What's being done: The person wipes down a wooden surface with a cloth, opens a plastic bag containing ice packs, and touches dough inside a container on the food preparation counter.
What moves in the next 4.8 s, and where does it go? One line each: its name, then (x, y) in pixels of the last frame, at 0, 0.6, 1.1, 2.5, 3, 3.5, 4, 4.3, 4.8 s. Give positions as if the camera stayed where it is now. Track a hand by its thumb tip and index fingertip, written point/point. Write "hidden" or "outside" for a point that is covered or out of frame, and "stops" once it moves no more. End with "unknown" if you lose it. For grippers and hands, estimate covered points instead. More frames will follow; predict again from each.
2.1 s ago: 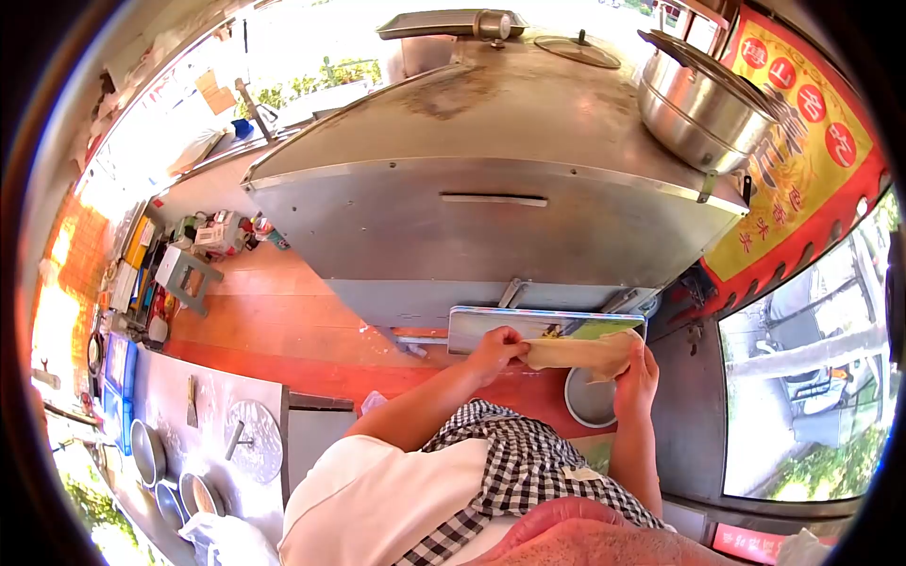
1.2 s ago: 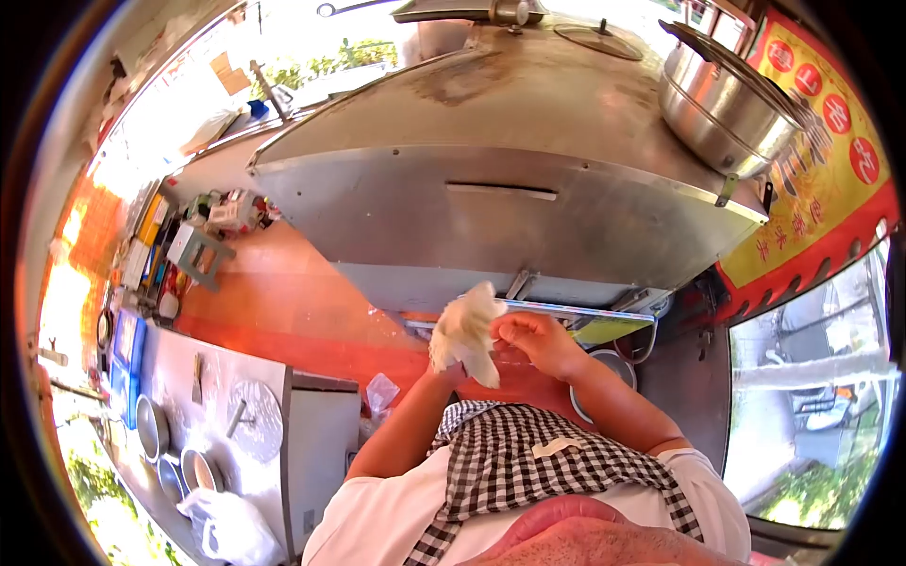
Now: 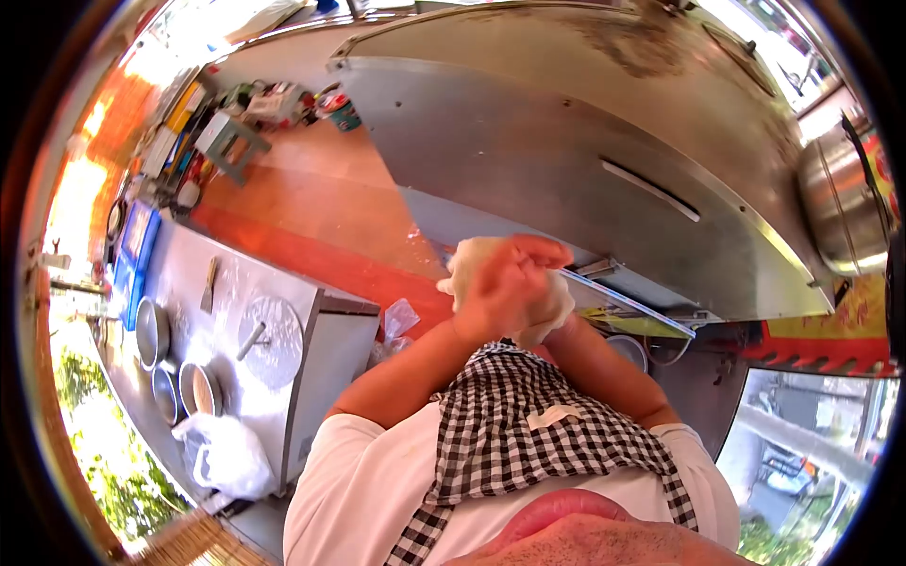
beige cleaning cloth: (521, 290) (464, 252) (374, 202) (358, 148) (365, 146) (359, 123) (347, 114) (364, 126) (393, 165)
left hand: (530, 273)/(551, 253) (405, 251)/(428, 244) (306, 188)/(315, 188) (360, 92)/(361, 98) (346, 126)/(344, 133) (359, 111)/(355, 113) (363, 96)/(361, 99) (361, 101)/(359, 105) (373, 137)/(373, 139)
right hand: (527, 248)/(502, 244) (426, 246)/(416, 246) (345, 221)/(347, 215) (334, 151)/(346, 135) (344, 141)/(353, 125) (343, 125)/(353, 114) (341, 115)/(348, 106) (360, 125)/(366, 117) (397, 165)/(406, 170)

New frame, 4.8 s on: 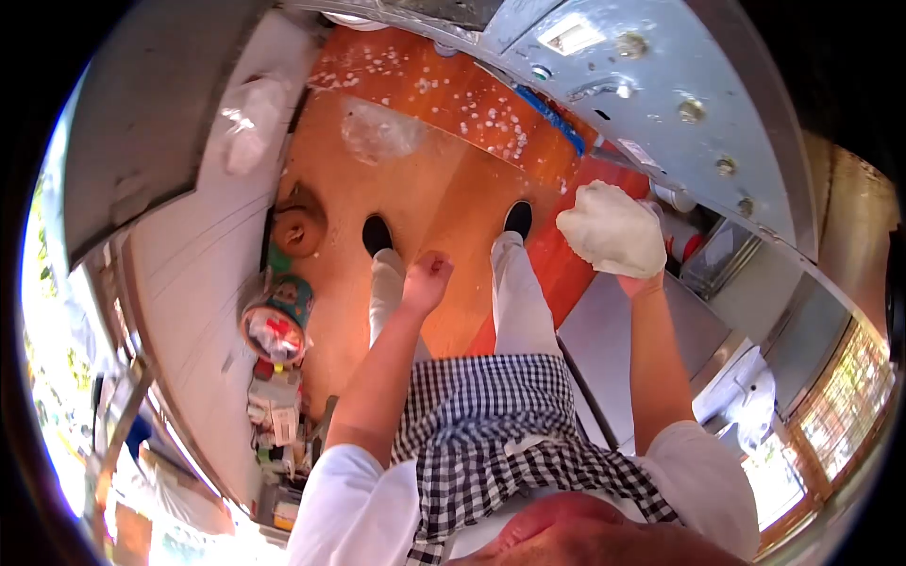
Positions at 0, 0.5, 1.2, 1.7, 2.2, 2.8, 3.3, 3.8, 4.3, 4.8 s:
beige cleaning cloth: (613, 229) (582, 183) (507, 127) (410, 88) (336, 79) (344, 78) (375, 74) (351, 73) (334, 75) (409, 73)
left hand: (447, 264)/(445, 262) (444, 253)/(444, 251) (443, 240)/(441, 237) (434, 231)/(432, 226) (428, 219)/(424, 213) (423, 218)/(418, 211) (432, 222)/(428, 217) (423, 216)/(419, 210) (425, 211)/(422, 206) (429, 213)/(426, 208)
right hand: (638, 223)/(628, 205) (574, 180)/(578, 170) (483, 131)/(500, 110) (384, 96)/(399, 69) (319, 93)/(313, 71) (322, 90)/(319, 67) (341, 75)/(344, 53) (322, 72)/(324, 49) (307, 93)/(303, 72) (390, 77)/(397, 53)

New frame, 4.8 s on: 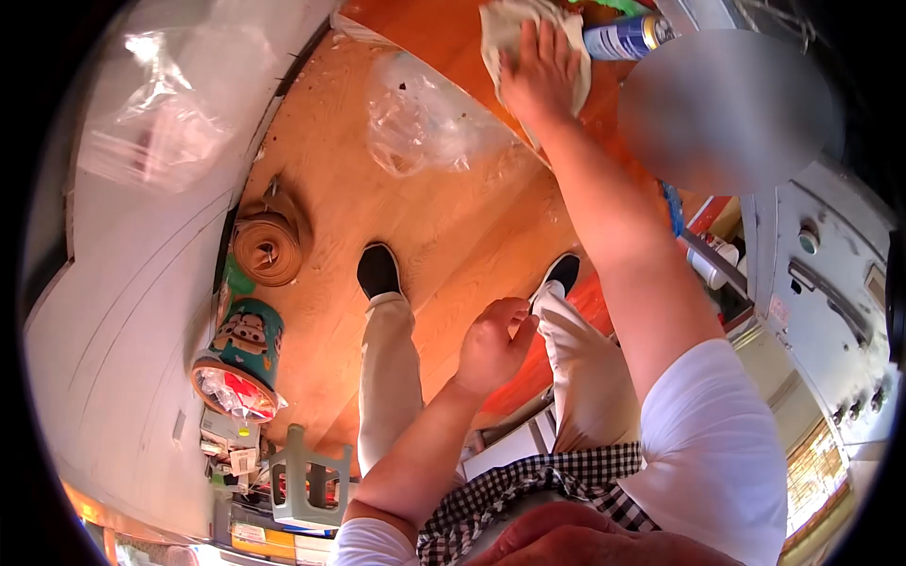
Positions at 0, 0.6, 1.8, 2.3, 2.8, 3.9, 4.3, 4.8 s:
beige cleaning cloth: (535, 57) (545, 74) (517, 18) (536, 10) (531, 46) (610, 105) (618, 105) (616, 183)
left hand: (530, 321)/(525, 308) (540, 328)/(535, 317) (519, 307)/(513, 292) (517, 302)/(512, 287) (523, 299)/(520, 287) (540, 310)/(535, 303) (541, 308)/(536, 301) (544, 317)/(539, 309)
right hand: (500, 49)/(527, 16) (496, 64)/(523, 27) outside outside (499, 51)/(535, 15) (585, 83)/(623, 66) (574, 98)/(613, 76) (593, 201)/(615, 176)

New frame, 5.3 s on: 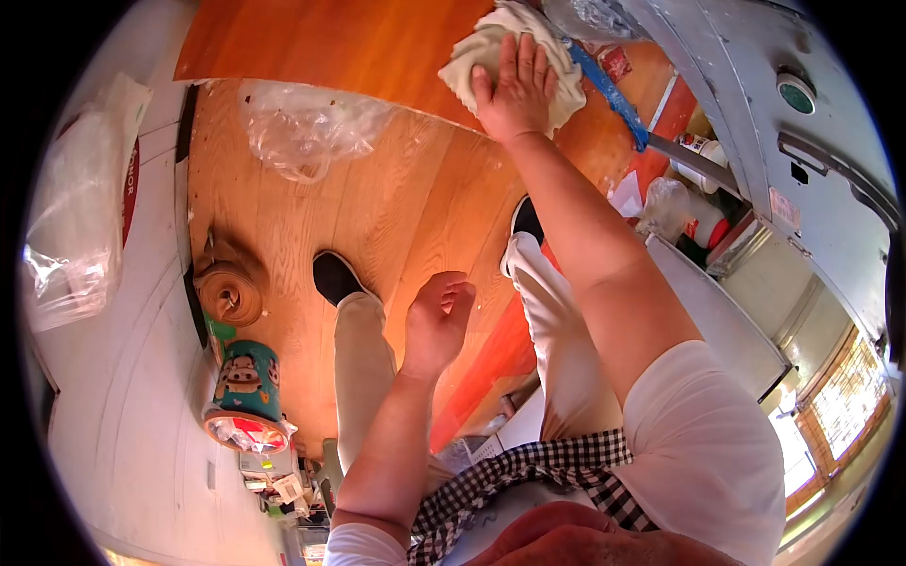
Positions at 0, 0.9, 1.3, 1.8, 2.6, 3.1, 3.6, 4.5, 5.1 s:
beige cleaning cloth: (511, 74) (611, 152) (607, 143) (588, 153) (600, 150) (589, 147) (565, 151) (582, 153) (536, 36)
long blue-handled knife: (595, 74) (595, 74) (595, 74) (595, 74) (370, 12) (371, 26) stops
clear plastic container: (592, 17) (592, 17) (592, 17) (592, 17) (592, 17) (592, 17) (588, 0) outside outside
right hand: (484, 74)/(521, 40) (604, 147)/(633, 153) (597, 147)/(629, 151) (595, 130)/(620, 113) (393, 25)/outside (570, 137)/(600, 120) outside/(593, 14) (594, 132)/(627, 125) (511, 4)/outside

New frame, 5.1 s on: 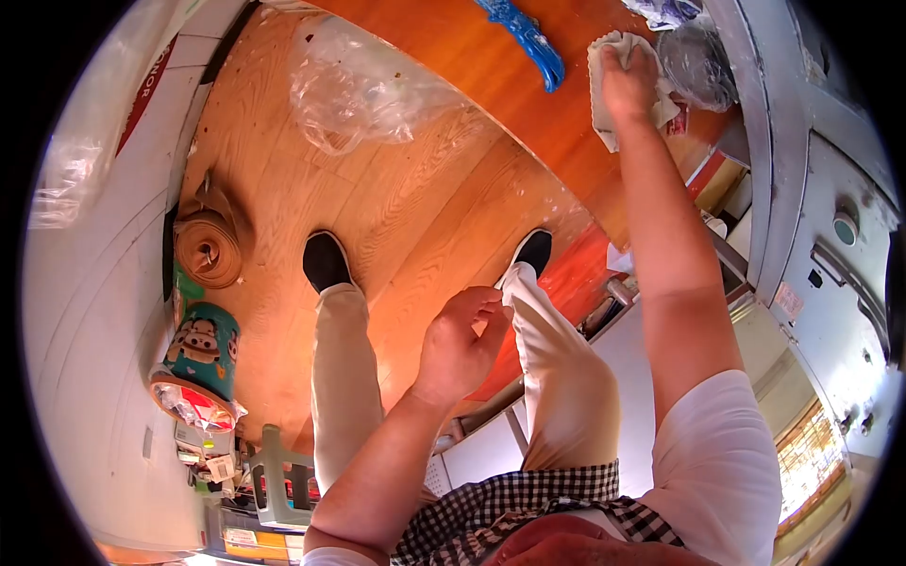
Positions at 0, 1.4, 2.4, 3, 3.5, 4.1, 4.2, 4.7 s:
white and purple ice pack sheet: (662, 11) (662, 27) (553, 192) (520, 396) outside outside (234, 554) (180, 431)
left hand: (502, 312)/(495, 299) (504, 299)/(496, 291) (420, 259)/(433, 231) outside/(393, 407) outside outside outside (206, 528)/(207, 515)
right hand: (608, 47)/(640, 46) (694, 56)/(684, 50) (639, 221)/(627, 214) (623, 497)/(632, 495) unknown

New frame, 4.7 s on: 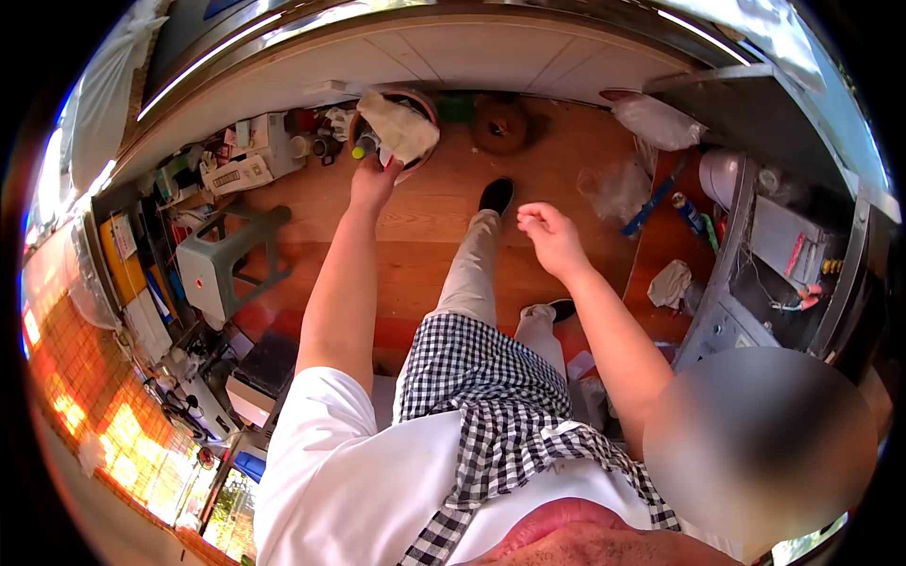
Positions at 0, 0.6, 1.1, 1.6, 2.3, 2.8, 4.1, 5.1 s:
beige cleaning cloth: (670, 284) (670, 284) (670, 284) (675, 283) (697, 257) (703, 260) (694, 264) (677, 317)
left hand: (402, 165)/(388, 164) (549, 266)/(539, 249) (577, 284)/(574, 275) (598, 279)/(599, 270) (610, 275)/(612, 266) (612, 273)/(615, 263) (610, 274)/(611, 265) (604, 279)/(604, 272)
right hand: (525, 218)/(521, 213) (605, 320)/(603, 314) (631, 315)/(637, 313) (676, 265)/(685, 274) (690, 238)/(701, 240) (696, 247)/(706, 245) (693, 247)/(702, 247) (677, 309)/(680, 317)

